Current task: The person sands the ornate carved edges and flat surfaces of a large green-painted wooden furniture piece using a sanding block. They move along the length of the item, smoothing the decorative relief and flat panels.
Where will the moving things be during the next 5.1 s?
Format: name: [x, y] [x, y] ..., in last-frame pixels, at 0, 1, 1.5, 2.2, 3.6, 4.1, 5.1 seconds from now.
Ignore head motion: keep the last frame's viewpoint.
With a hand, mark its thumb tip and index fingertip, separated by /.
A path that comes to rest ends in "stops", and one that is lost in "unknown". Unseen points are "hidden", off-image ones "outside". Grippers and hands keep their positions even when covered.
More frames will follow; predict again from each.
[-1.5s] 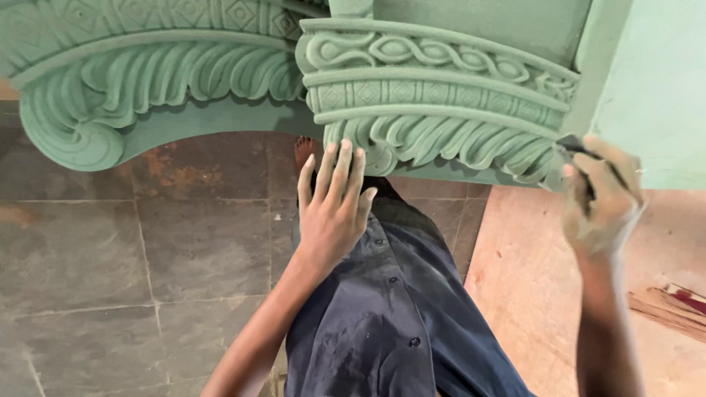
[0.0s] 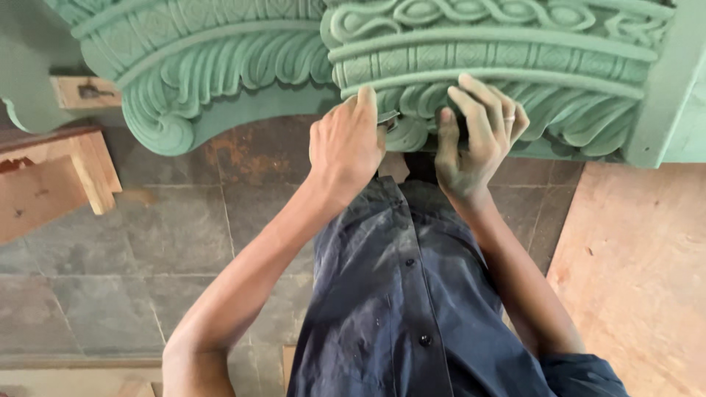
folded dark sandpaper piece: [384, 118] [354, 98] [366, 94] [381, 173] [400, 105] [400, 103] [409, 113]
left hand: [376, 118]/[366, 89] [362, 111]/[337, 110] [371, 100]/[354, 98] [374, 170]/[368, 172] [386, 104]/[390, 77] [396, 110]/[387, 96] [411, 120]/[401, 107]
right hand: [443, 104]/[453, 88] [433, 108]/[447, 88] [432, 109]/[447, 86] [428, 134]/[433, 111] [461, 114]/[484, 97] [460, 114]/[487, 102] [498, 131]/[517, 122]

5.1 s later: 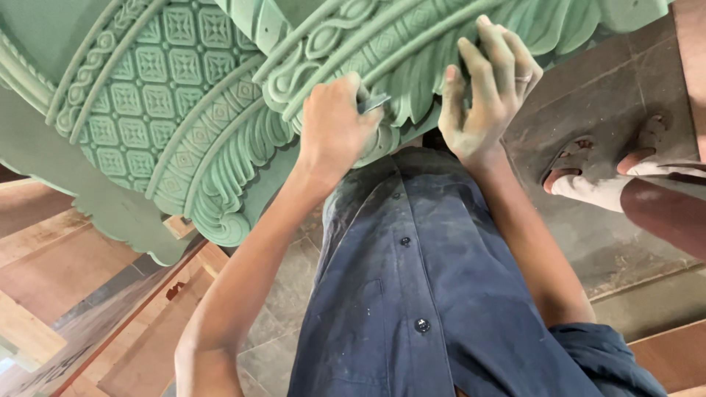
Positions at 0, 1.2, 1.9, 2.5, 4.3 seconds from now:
folded dark sandpaper piece: [372, 104] [412, 68] [417, 90] [443, 68] hidden
left hand: [377, 108]/[361, 105] [416, 77]/[395, 69] [422, 89]/[403, 85] [457, 69]/[439, 46] [514, 56]/[496, 52]
right hand: [452, 65]/[465, 43] [493, 43]/[522, 19] [496, 56]/[524, 41] [488, 65]/[519, 47] unknown

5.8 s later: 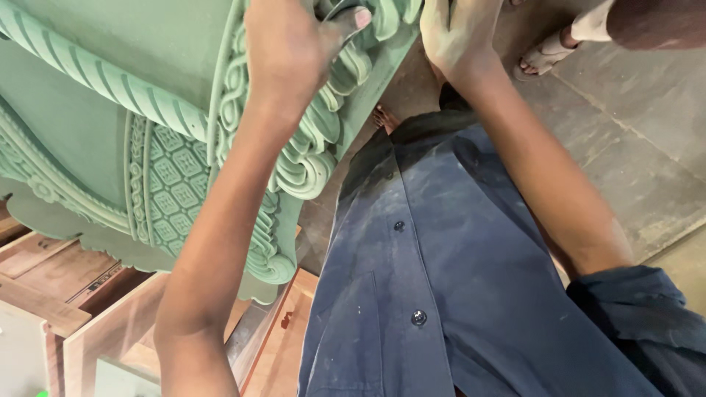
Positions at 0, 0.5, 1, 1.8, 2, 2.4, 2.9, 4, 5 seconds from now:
folded dark sandpaper piece: [340, 13] [363, 75] outside [394, 66] [403, 80] [418, 106] [404, 60] hidden [299, 157]
left hand: [367, 28]/[327, 28] [353, 32]/[348, 57] [300, 32]/[318, 24] [290, 34]/[290, 15] [290, 34]/[288, 23] [305, 170]/[295, 139] [316, 197]/[311, 171] [306, 197]/[304, 171] [306, 197]/[293, 172]

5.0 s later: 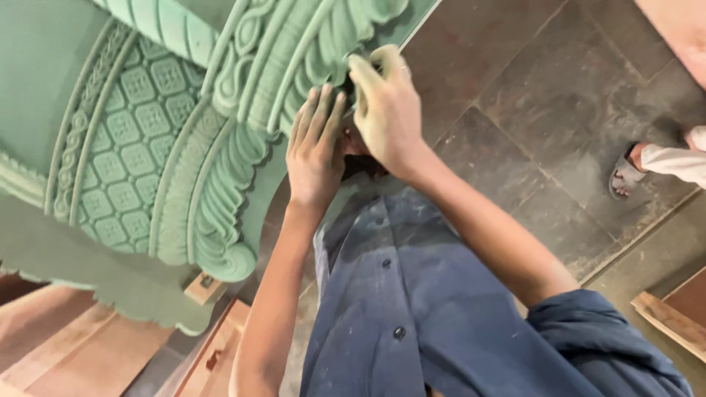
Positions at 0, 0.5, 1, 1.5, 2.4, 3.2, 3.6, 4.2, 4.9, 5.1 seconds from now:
folded dark sandpaper piece: [355, 68] [353, 38] hidden hidden hidden hidden hidden [332, 87] [341, 110] [341, 111]
left hand: [335, 124]/[339, 87] [328, 128]/[336, 89] [338, 146]/[347, 123] [341, 154]/[355, 128] [316, 92]/[309, 54] [279, 70]/[279, 47] [279, 70]/[277, 45] [277, 69]/[274, 43] [280, 71]/[280, 45] [280, 73]/[280, 45]
right hand: [353, 68]/[344, 43] [350, 65]/[346, 49] [341, 54]/[340, 29] [340, 53]/[345, 38] [328, 72]/[325, 54] [338, 95]/[325, 75] [320, 93]/[315, 77] [325, 91]/[326, 88] [317, 135]/[309, 92] [317, 124]/[307, 86]

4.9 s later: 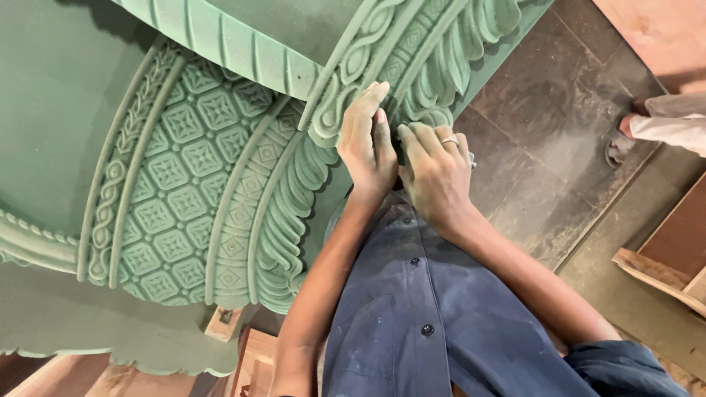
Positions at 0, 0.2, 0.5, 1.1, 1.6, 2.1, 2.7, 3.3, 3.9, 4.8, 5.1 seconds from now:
folded dark sandpaper piece: [432, 143] [433, 144] [433, 145] [434, 147] [424, 135] [420, 142] [460, 145] [444, 105] [411, 152] [385, 187] [391, 186]
left hand: [374, 112]/[381, 89] [374, 114]/[381, 89] [375, 110]/[383, 87] [353, 128]/[357, 101] [356, 141]/[352, 115] [361, 141]/[351, 112] [390, 163]/[392, 139] [398, 175]/[399, 154] [416, 181]/[406, 158] [365, 195]/[364, 182] [390, 204]/[380, 181]
right hand: [403, 167]/[402, 129] [405, 158]/[402, 124] [400, 149]/[403, 120] [407, 160]/[403, 131] [404, 164]/[394, 133] [416, 168]/[395, 139] [461, 159]/[432, 134] [444, 146]/[440, 99] [403, 155]/[414, 112] [395, 191]/[390, 149] [391, 182]/[382, 176]

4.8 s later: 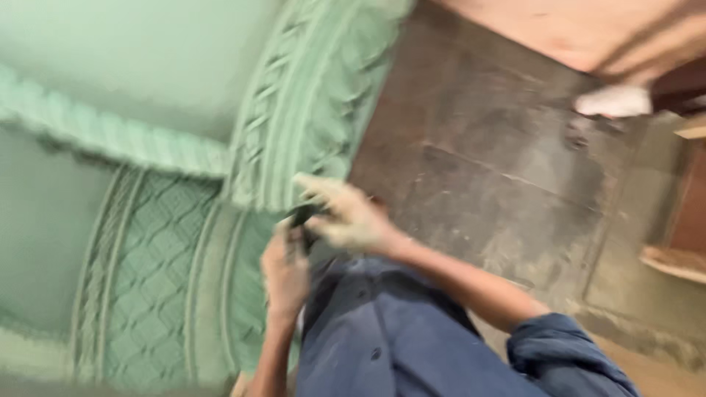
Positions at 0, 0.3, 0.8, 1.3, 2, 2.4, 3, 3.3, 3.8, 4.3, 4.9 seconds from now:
folded dark sandpaper piece: [306, 218] [313, 217] [295, 170] [297, 134] [326, 22] [324, 42] [257, 61] outside outside [211, 235] hidden
left hand: [294, 230]/[294, 219] [315, 232]/[298, 214] [299, 176]/[291, 169] [301, 153]/[295, 136] [329, 33]/[325, 13] [317, 62]/[315, 38] [263, 67]/[257, 63] outside [277, 19]/[277, 7] [216, 235]/[210, 236] [234, 173]/[230, 162]
right hand: [310, 219]/[295, 186] [316, 214]/[306, 210] [335, 98]/[334, 95] [334, 66]/[341, 36] [360, 61]/[366, 27] [355, 65]/[364, 30] [354, 67]/[361, 36] [350, 68]/[355, 39] [347, 65]/[352, 37] [334, 61]/[334, 32] [328, 63]/[328, 33]

